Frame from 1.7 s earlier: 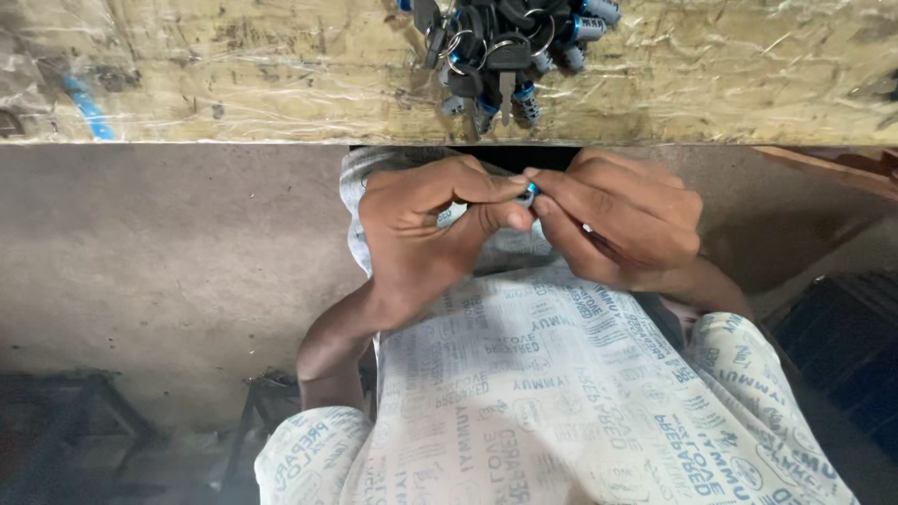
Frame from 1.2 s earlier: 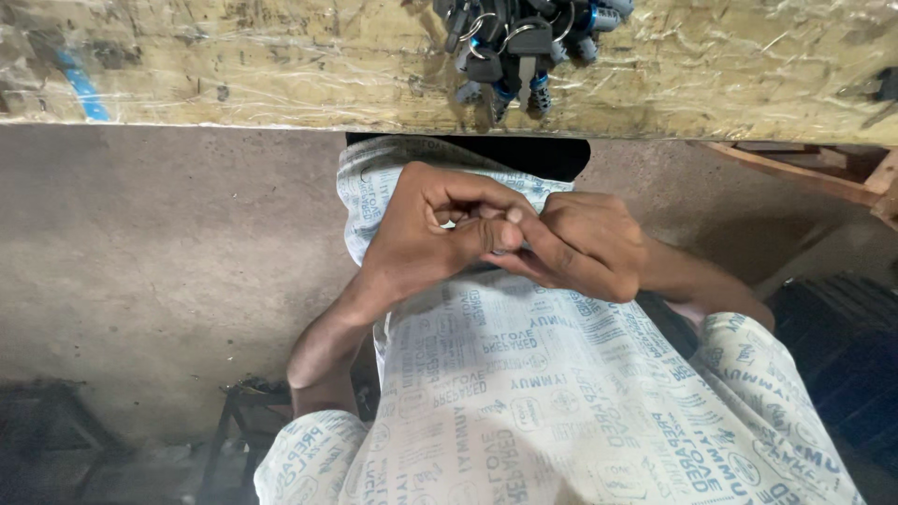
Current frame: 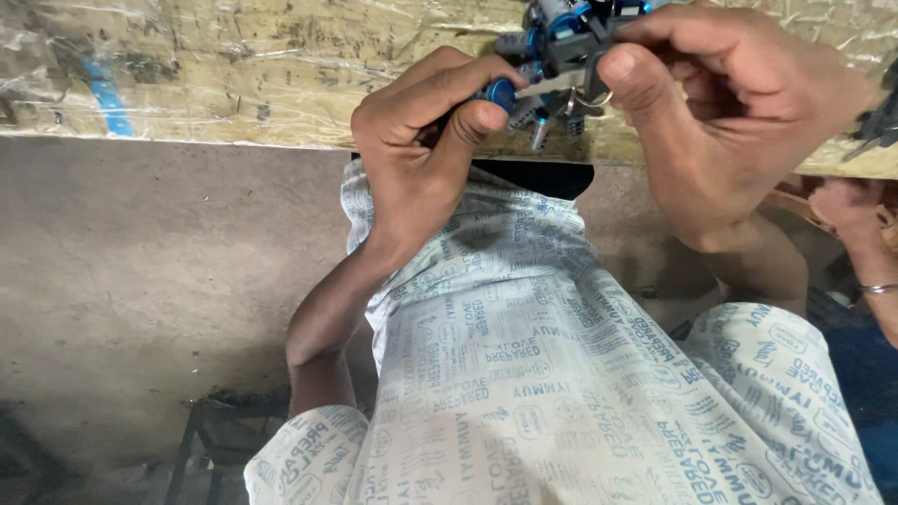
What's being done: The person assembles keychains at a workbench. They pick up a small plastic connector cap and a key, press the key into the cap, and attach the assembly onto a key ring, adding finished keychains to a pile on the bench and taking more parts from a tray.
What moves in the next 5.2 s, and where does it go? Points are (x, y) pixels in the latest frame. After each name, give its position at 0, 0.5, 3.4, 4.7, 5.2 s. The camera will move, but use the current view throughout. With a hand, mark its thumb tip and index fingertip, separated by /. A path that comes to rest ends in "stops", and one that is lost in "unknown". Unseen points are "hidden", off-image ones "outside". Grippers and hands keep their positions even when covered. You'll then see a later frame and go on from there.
bunch of keys with lock cylinders: (568, 59) (590, 6) (571, 17) stops
grey slotted lock cylinder: (487, 95) (465, 120) hidden hidden hidden
blue cylinder cap: (501, 94) (475, 120) hidden hidden hidden
left hand: (505, 108)/(507, 79) (457, 120)/(474, 90) (439, 37)/(452, 35) (525, 86)/(523, 88) (457, 28)/(456, 28)
right hand: (614, 74)/(634, 56) (527, 93)/(553, 88) unknown

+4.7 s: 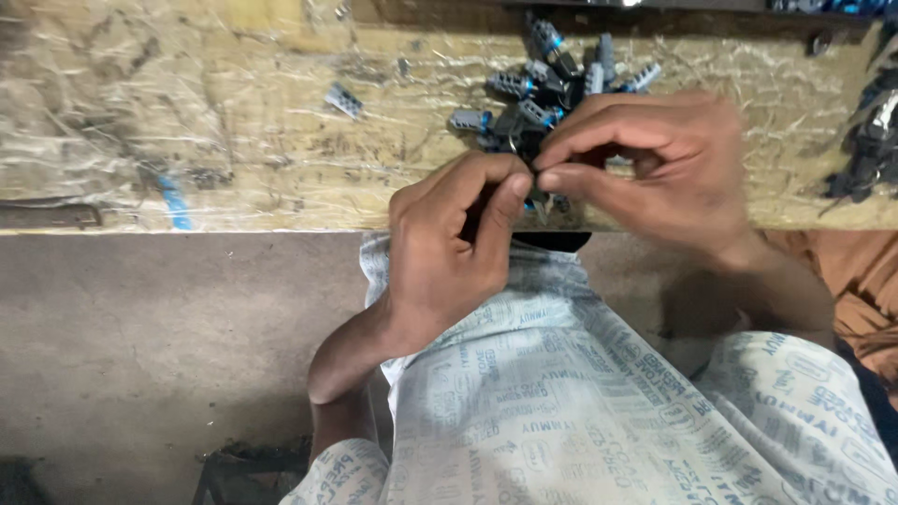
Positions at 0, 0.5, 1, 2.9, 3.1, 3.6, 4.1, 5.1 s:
grey slotted lock cylinder: hidden hidden hidden hidden (602, 200) (594, 210) (571, 211) (410, 190)
small metal shutter with spring: (535, 180) hidden hidden (514, 182) (567, 205) (586, 201) (566, 202) hidden
left hand: (520, 180)/(518, 181) (461, 131)/(460, 131) (461, 129)/(473, 136) (499, 178)/(522, 184) (540, 194)/(557, 217) (569, 216)/(567, 222) (553, 205)/(543, 221) (399, 175)/(382, 180)

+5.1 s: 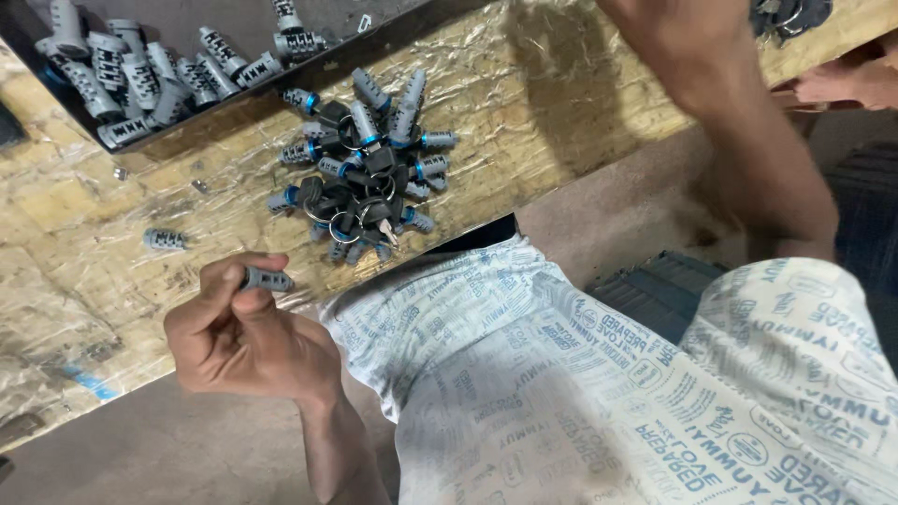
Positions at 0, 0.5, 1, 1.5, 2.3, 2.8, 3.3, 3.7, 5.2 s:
bunch of keys with lock cylinders: (362, 171) (362, 171) (362, 171) (362, 171) (356, 185) (347, 177) (366, 169) (365, 139) (350, 168)
grey slotted lock cylinder: (267, 279) (273, 257) (353, 276) (440, 315) (317, 292) (303, 242) (349, 251) hidden hidden
blue cylinder cap: hidden hidden hidden (451, 312) (328, 286) (315, 238) (356, 247) (349, 225) hidden
left hand: (242, 275)/(240, 282) (257, 259)/(255, 262) (347, 270)/(337, 267) (444, 313)/(426, 297) (330, 289)/(331, 270) (317, 252)/(322, 216) (353, 238)/(336, 227) (348, 219)/(339, 205) (311, 237)/(310, 225)

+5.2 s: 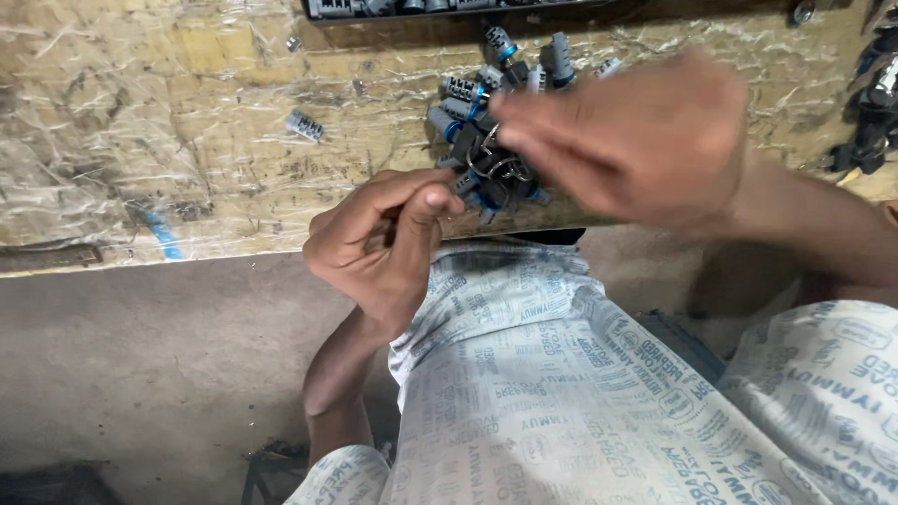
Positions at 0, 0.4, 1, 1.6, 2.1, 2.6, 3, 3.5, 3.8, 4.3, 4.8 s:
small metal shutter with spring: hidden hidden (398, 156) (539, 214) (512, 205) (527, 207) (539, 208) (554, 209) (555, 223) (538, 223) (504, 212)
left hand: (442, 183)/(444, 171) (389, 148)/(389, 150) (389, 151)/(404, 151) (518, 218)/(515, 222) (499, 217)/(493, 217) (429, 134)/(428, 133) (410, 145)/(416, 150) (533, 205)/(552, 210) (536, 222)/(554, 228) (518, 224)/(535, 226) (502, 219)/(507, 218)

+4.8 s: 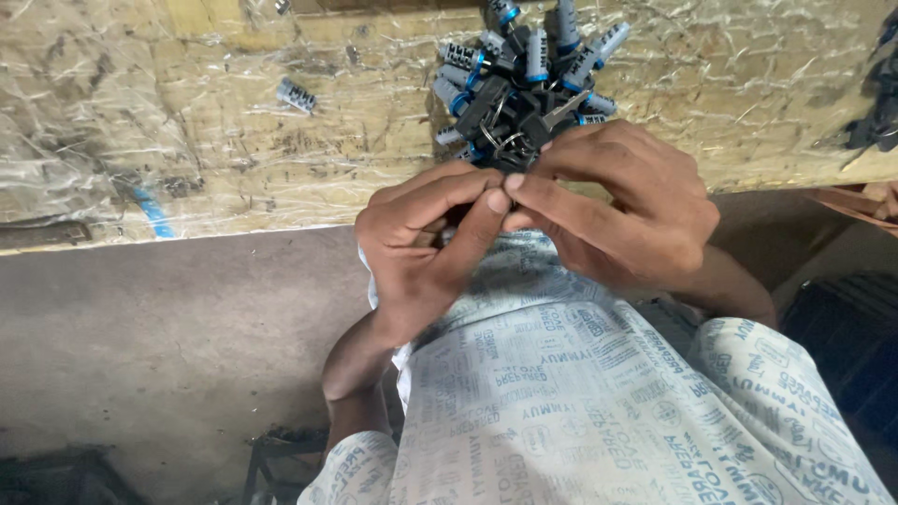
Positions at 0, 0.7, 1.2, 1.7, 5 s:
small metal shutter with spring: (504, 187) (438, 106) (406, 94) (440, 115) hidden
left hand: (502, 195)/(507, 194) (436, 116)/(446, 99) (389, 94)/(399, 102) (421, 107)/(445, 125) (360, 137)/(349, 132)
right hand: (497, 204)/(527, 170) (428, 118)/(426, 82) unknown

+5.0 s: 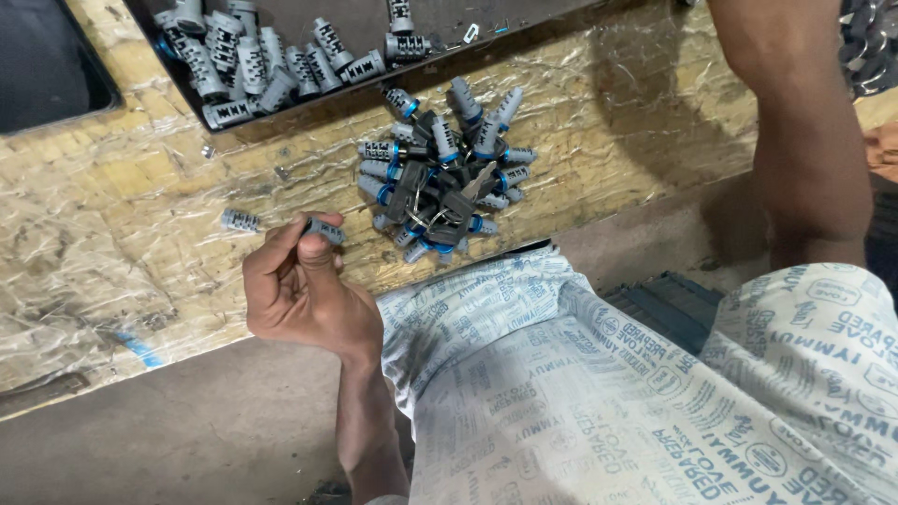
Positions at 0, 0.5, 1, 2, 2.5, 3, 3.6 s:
bunch of keys with lock cylinders: (442, 175) (442, 175) (442, 175) (442, 175) (442, 175) (479, 203) (482, 236)
grey slotted lock cylinder: (324, 231) (324, 230) (454, 268) (489, 328) (367, 262) (380, 255) (420, 263)
blue cylinder cap: hidden hidden hidden (506, 321) (379, 258) (398, 253) (434, 258)
left hand: (311, 233)/(302, 228) (311, 233)/(304, 227) (456, 273)/(444, 264) (520, 336)/(516, 309) (382, 261)/(374, 239) (402, 272)/(401, 229) (450, 272)/(435, 235)

